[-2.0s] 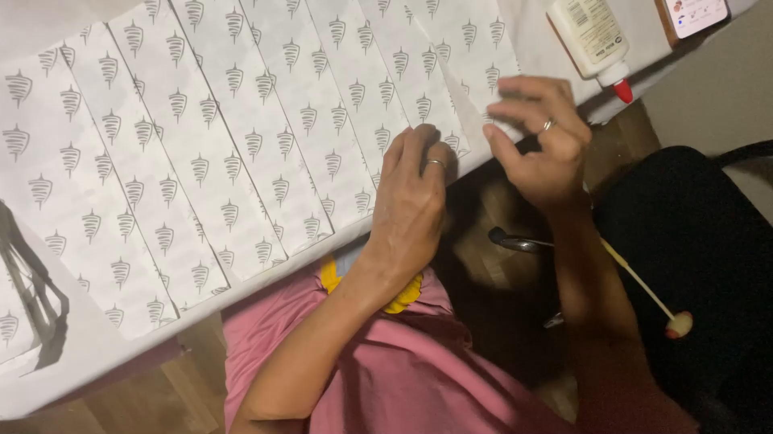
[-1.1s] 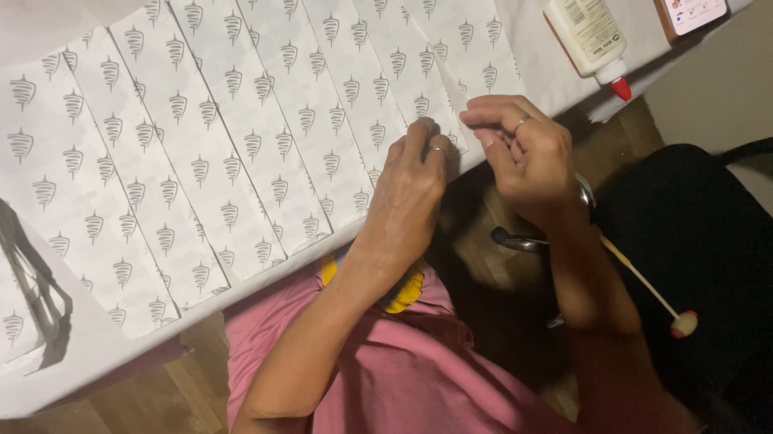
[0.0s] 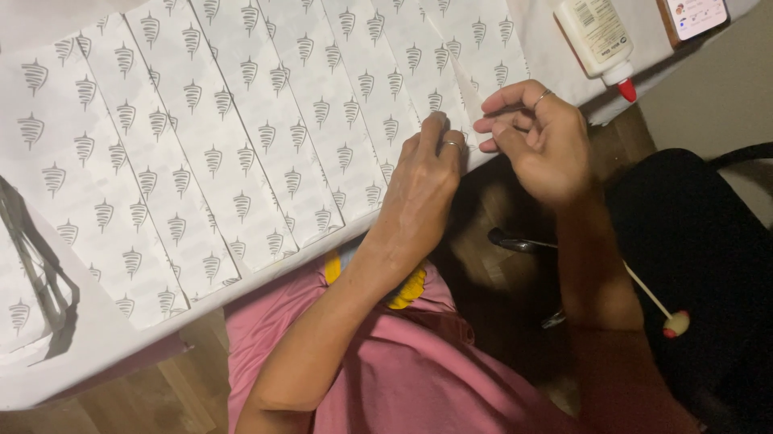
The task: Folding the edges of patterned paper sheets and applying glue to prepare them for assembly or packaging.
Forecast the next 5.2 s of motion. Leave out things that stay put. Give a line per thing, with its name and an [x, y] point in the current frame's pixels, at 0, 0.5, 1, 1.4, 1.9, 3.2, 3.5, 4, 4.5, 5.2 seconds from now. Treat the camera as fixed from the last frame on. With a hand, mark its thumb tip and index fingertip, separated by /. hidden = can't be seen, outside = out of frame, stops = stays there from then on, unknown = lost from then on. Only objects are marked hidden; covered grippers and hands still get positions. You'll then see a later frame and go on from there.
patterned white paper sheet: [486, 48] [486, 48] [495, 40] [508, 47] [517, 60] stops
patterned white paper sheet: [426, 72] [427, 71] [435, 69] [445, 73] [447, 75] stops
left hand: [428, 173]/[454, 157] [425, 169]/[458, 149] [440, 165]/[459, 142] [448, 166]/[460, 163] [465, 160]/[463, 159] [454, 150]/[455, 150] [433, 188]/[457, 147] [448, 158]/[454, 135] [460, 177]/[466, 156] [409, 189]/[407, 179]
right hand: [497, 124]/[487, 112] [483, 123]/[484, 106] [472, 118]/[493, 100] [489, 118]/[496, 113] [489, 147]/[490, 132] [482, 133]/[492, 126] [498, 131]/[493, 125] [489, 132]/[490, 125] [494, 124]/[494, 119] [434, 176]/[431, 159]

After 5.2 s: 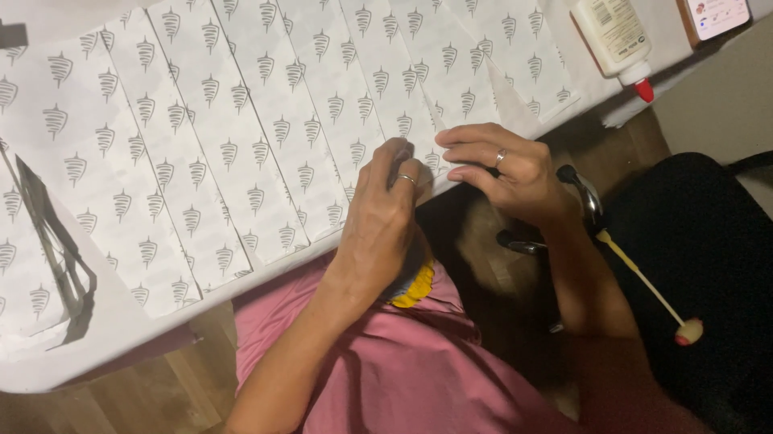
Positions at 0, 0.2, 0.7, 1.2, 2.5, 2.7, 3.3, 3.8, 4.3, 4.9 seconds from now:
patterned white paper sheet: [393, 90] [393, 90] [400, 92] [402, 94] [400, 95] [400, 95] [392, 98] [445, 81] stops
left hand: [418, 185]/[416, 175] [418, 184]/[415, 179] [428, 186]/[422, 183] [421, 182]/[416, 183] [414, 179]/[418, 167] [412, 180]/[418, 170] [411, 185]/[416, 175] [369, 210]/[365, 201] [368, 207]/[367, 198] [383, 208]/[375, 206]
right hand: [443, 171]/[441, 155] [441, 174]/[440, 157] [451, 169]/[451, 168] [450, 164]/[458, 167] [432, 160]/[448, 144] [457, 140]/[454, 140] [441, 143]/[453, 141] [493, 118]/[509, 116] [395, 196]/[391, 187] [399, 191]/[398, 191]

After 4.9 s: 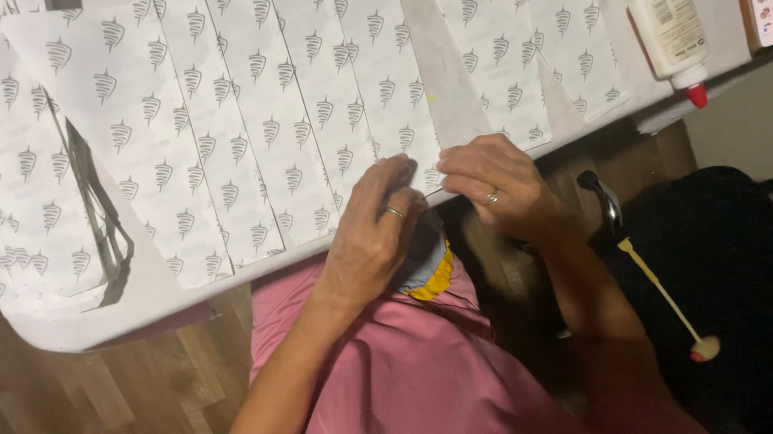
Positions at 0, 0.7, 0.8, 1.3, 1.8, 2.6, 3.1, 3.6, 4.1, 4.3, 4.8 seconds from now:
patterned white paper sheet: [394, 92] [409, 92] [410, 92] [410, 92] [410, 93] [407, 94] [404, 92] [403, 84] [399, 79] [394, 77] [464, 78]
left hand: [423, 198]/[415, 196] [436, 197]/[430, 189] [434, 194]/[425, 188] [426, 185]/[418, 182] [419, 200]/[421, 184] [420, 190]/[421, 181] [413, 193]/[419, 183] [413, 197]/[420, 182] [400, 194]/[416, 178] [402, 194]/[415, 180] [358, 216]/[356, 212]
right hand: [440, 182]/[440, 182] [458, 181]/[461, 179] [460, 178]/[462, 178] [456, 173]/[468, 175] [463, 157]/[466, 160] [459, 155]/[461, 153] [423, 140]/[452, 107] [425, 113]/[449, 97] [427, 114]/[462, 58] [424, 106]/[443, 58] [509, 71]/[552, 19]

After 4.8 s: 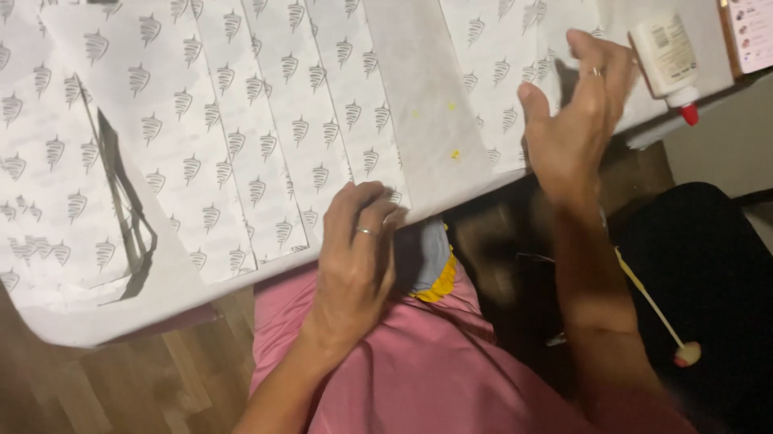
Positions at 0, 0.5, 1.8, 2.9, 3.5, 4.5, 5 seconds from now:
patterned white paper sheet: [360, 102] [361, 113] [381, 111] [380, 113] [380, 110] [378, 111] [482, 92]
left hand: [393, 214]/[391, 210] [379, 216]/[378, 210] [410, 217]/[401, 212] [394, 212]/[390, 213] [400, 211]/[394, 201] [391, 213]/[398, 208] [348, 255]/[329, 231]
right hand: [527, 83]/[572, 38] [405, 208]/[403, 198] [433, 202]/[432, 202] [427, 190]/[436, 189] [442, 183]/[437, 182] [422, 171]/[428, 161] [531, 113]/[540, 106]

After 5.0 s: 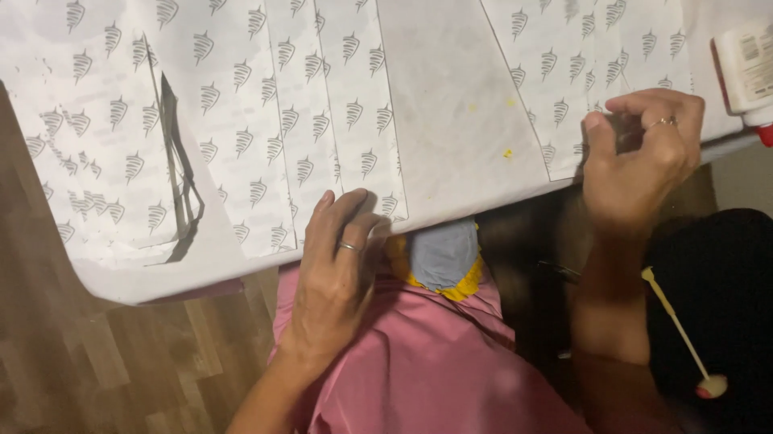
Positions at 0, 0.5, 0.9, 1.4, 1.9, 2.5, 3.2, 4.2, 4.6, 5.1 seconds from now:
patterned white paper sheet: [362, 111] [361, 115] [362, 113] [399, 112] [409, 110] [410, 111] [412, 111] [410, 107] [400, 107] [451, 95]
left hand: [390, 245]/[376, 219] [369, 221]/[368, 215] [375, 224]/[369, 220] [427, 229]/[424, 218] [418, 228]/[419, 219] [421, 215]/[415, 216] [421, 208]/[407, 213] [414, 206]/[407, 198] [411, 203]/[407, 193] [369, 208]/[378, 202]
right hand: [596, 118]/[609, 111] [398, 218]/[399, 211] [398, 215]/[400, 211] [465, 219]/[453, 212] [462, 224]/[452, 216] [454, 208]/[455, 208] [432, 203]/[450, 192] [466, 187]/[460, 171] [458, 161]/[452, 146] [495, 138]/[513, 117]

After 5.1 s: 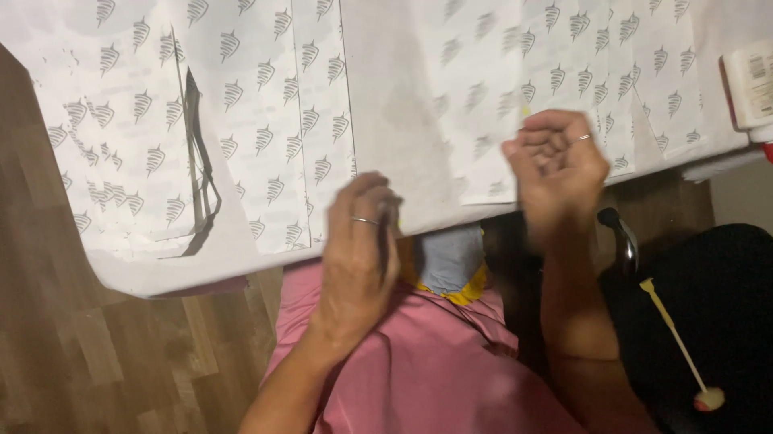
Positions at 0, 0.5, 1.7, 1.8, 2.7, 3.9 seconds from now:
patterned white paper sheet: [473, 99] [563, 94] stops
patterned white paper sheet: [324, 121] [324, 121] [327, 126] [326, 126] [391, 119] [386, 117]
left hand: [388, 207]/[398, 201] [323, 235]/[340, 227] [324, 236]/[317, 213] [324, 238]/[320, 210] [392, 236]/[391, 229] [393, 221]/[388, 232]
right hand: [511, 144]/[530, 123] [532, 143]/[538, 131] [356, 225]/[354, 227] [360, 221]/[357, 227] [447, 247]/[429, 234] [426, 214]/[432, 218]

